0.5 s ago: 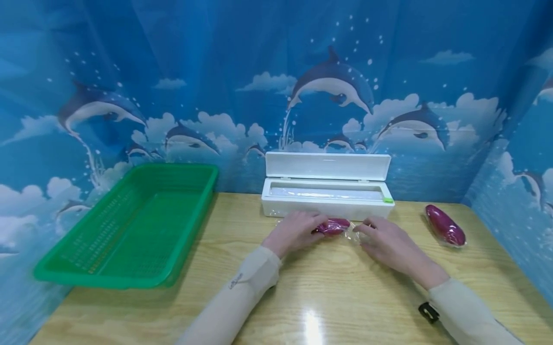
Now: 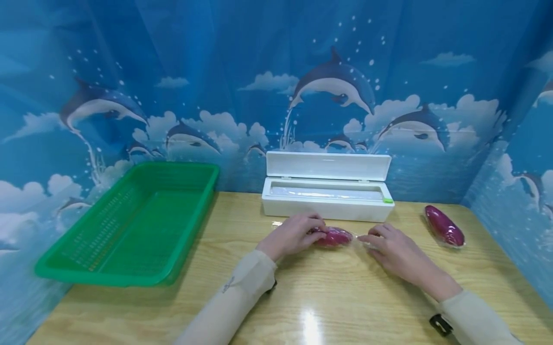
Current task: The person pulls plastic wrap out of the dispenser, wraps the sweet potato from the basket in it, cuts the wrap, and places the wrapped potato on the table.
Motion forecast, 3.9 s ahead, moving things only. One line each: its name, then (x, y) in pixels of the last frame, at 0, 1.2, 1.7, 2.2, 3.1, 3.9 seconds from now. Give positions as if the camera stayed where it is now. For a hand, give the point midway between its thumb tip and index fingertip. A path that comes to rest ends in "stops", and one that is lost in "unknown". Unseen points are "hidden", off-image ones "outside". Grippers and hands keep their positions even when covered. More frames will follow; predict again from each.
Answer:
left hand: (327, 236) (330, 231) (299, 235) (297, 234) (308, 225) (311, 243)
right hand: (363, 246) (335, 241) (338, 239) (332, 244) stops

